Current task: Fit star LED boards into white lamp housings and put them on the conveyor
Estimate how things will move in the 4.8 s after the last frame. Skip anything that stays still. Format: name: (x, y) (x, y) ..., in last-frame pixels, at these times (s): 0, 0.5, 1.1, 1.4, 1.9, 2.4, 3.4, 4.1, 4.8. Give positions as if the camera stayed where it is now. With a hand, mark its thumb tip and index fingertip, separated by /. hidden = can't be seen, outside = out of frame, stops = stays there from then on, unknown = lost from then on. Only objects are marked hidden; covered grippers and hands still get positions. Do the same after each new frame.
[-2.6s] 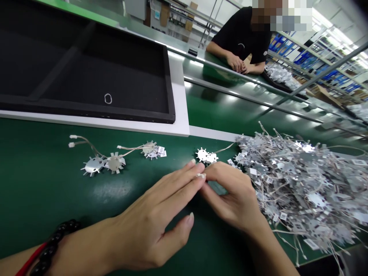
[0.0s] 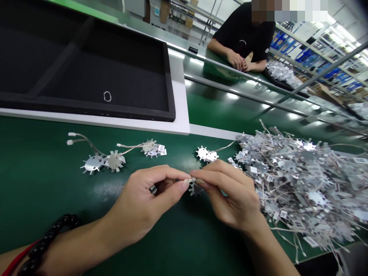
star LED board with wire: (154, 189) (154, 190) hidden hidden hidden hidden (166, 206) stops
left hand: (186, 181)/(194, 186) (185, 183)/(193, 188) (185, 183)/(194, 186) (184, 183)/(193, 188) (184, 182)/(194, 185) (185, 182)/(194, 185) (187, 178)/(194, 177) stops
right hand: (202, 178)/(188, 178) (202, 179)/(189, 181) (202, 179)/(190, 180) (200, 179)/(189, 179) (199, 179)/(189, 179) (200, 179)/(189, 180) (200, 171)/(189, 166) (197, 174)/(188, 175) (201, 174)/(187, 174)

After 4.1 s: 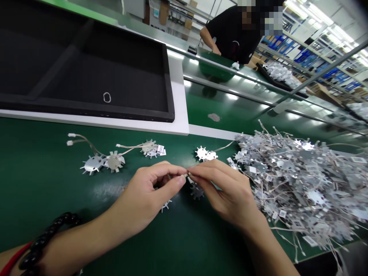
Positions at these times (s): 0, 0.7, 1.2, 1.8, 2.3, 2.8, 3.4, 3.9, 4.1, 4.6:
star LED board with wire: (197, 191) (197, 191) (197, 191) (198, 192) hidden hidden hidden hidden hidden (187, 188)
star LED board with wire: (166, 205) (166, 205) (166, 205) (165, 206) (163, 206) (164, 207) (164, 207) (163, 207) (163, 206) (156, 212)
left hand: (186, 176)/(192, 177) (186, 176)/(191, 178) (186, 177)/(190, 180) (187, 181)/(190, 185) (187, 181)/(187, 189) (189, 186)/(187, 195) (187, 182)/(185, 191) (192, 189)/(187, 190) (191, 186)/(186, 189) (183, 175)/(178, 187)
right hand: (196, 174)/(187, 175) (200, 174)/(186, 174) (203, 176)/(185, 174) (202, 178)/(185, 177) (200, 179)/(184, 176) (201, 183)/(181, 179) (199, 180)/(182, 177) (200, 182)/(182, 181) (198, 182)/(182, 177) (195, 181)/(191, 187)

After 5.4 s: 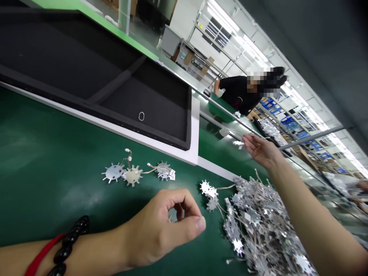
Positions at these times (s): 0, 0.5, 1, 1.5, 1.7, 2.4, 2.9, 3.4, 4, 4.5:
white round lamp housing: (224, 132) (224, 132) (224, 132) (224, 132) (224, 132) (176, 182) (165, 186) (172, 204) (173, 241) (169, 228)
star LED board with wire: (238, 144) hidden hidden hidden (233, 152) (215, 202) (207, 200) (224, 191) (217, 227) (209, 202)
star LED board with wire: (173, 215) (172, 218) (171, 220) (161, 195) (168, 185) stops
right hand: (253, 132)/(249, 133) (242, 121)/(239, 123) (247, 114)/(241, 115) (273, 130)/(259, 120) (287, 142)/(261, 135) (228, 209)/(231, 201) (216, 206)/(217, 201) (258, 202)/(249, 197) (268, 217)/(266, 215) (237, 208)/(241, 190)

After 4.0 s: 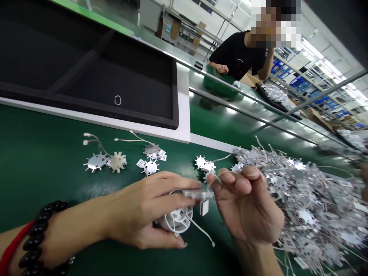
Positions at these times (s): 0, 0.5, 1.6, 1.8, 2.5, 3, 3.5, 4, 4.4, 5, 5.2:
white round lamp housing: (175, 215) (169, 205) (168, 215) (167, 216) (163, 205) (162, 203) (160, 208) (158, 213) (161, 214) (160, 209) (160, 204)
star LED board with wire: (198, 196) (191, 173) (193, 186) (193, 188) (192, 175) (192, 173) (194, 180) (194, 185) (194, 190) (194, 183) (196, 181)
left hand: (186, 242)/(199, 204) (184, 242)/(196, 193) (186, 255)/(196, 207) (185, 258)/(195, 212) (173, 249)/(196, 197) (174, 245)/(195, 194) (176, 249)/(195, 205) (175, 252)/(195, 212) (182, 252)/(190, 217) (175, 248)/(182, 207) (179, 245)/(181, 196)
right hand: (255, 177)/(250, 175) (223, 175)/(224, 154) (204, 181)/(199, 184) (204, 180)/(196, 187) (199, 180)/(200, 172) (201, 179)/(195, 181) (202, 173)/(200, 189) (199, 173)/(200, 191) (190, 203)/(188, 182) (187, 190)/(189, 189) (192, 187)/(189, 190)

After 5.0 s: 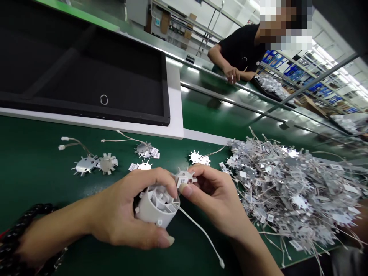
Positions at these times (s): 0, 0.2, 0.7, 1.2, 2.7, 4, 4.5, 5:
white round lamp housing: (157, 207) (157, 202) (156, 202) (155, 204) (159, 205) (165, 191) (167, 191) (168, 190)
star LED board with wire: (185, 179) (186, 178) (184, 179) (184, 183) (187, 182) (168, 187) stops
left hand: (166, 245)/(173, 204) (170, 243)/(172, 194) (173, 239)/(172, 197) (171, 246)/(170, 201) (174, 228)/(178, 196) (167, 187)/(184, 169) (174, 198)/(183, 174) (176, 202)/(181, 173)
right hand: (178, 187)/(180, 185) (181, 183)/(181, 187) (179, 192)/(179, 162) (176, 198)/(178, 167) (185, 182)/(185, 170) (168, 189)/(177, 181) (170, 188)/(179, 178) (171, 187)/(178, 179)

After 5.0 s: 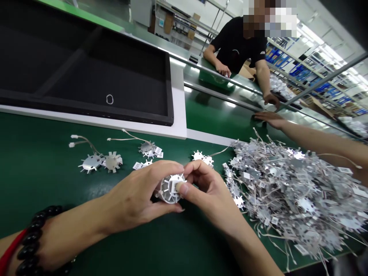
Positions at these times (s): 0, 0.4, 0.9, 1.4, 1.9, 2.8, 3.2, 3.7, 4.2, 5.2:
white round lamp housing: (171, 189) (171, 187) (170, 191) (170, 189) (170, 188) (167, 176) (167, 176) (167, 175) (167, 177) (165, 172)
star LED board with wire: (173, 187) (173, 184) (171, 189) (171, 187) (172, 186) (170, 173) (170, 173) (170, 172) (170, 174) (168, 167)
left hand: (179, 201)/(185, 172) (180, 198)/(186, 170) (179, 196)/(186, 176) (181, 197)/(185, 175) (177, 207)/(183, 173) (182, 205)/(179, 163) (184, 196)/(177, 165) (186, 194)/(177, 165) (184, 194)/(178, 169) (183, 186)/(175, 161)
right hand: (175, 186)/(182, 178) (173, 185)/(182, 180) (173, 187)/(184, 185) (173, 186)/(183, 186) (179, 185)/(183, 184) (188, 184)/(184, 184) (191, 176)/(187, 184) (191, 175)/(182, 175) (189, 173)/(185, 182) (185, 183)/(178, 184)

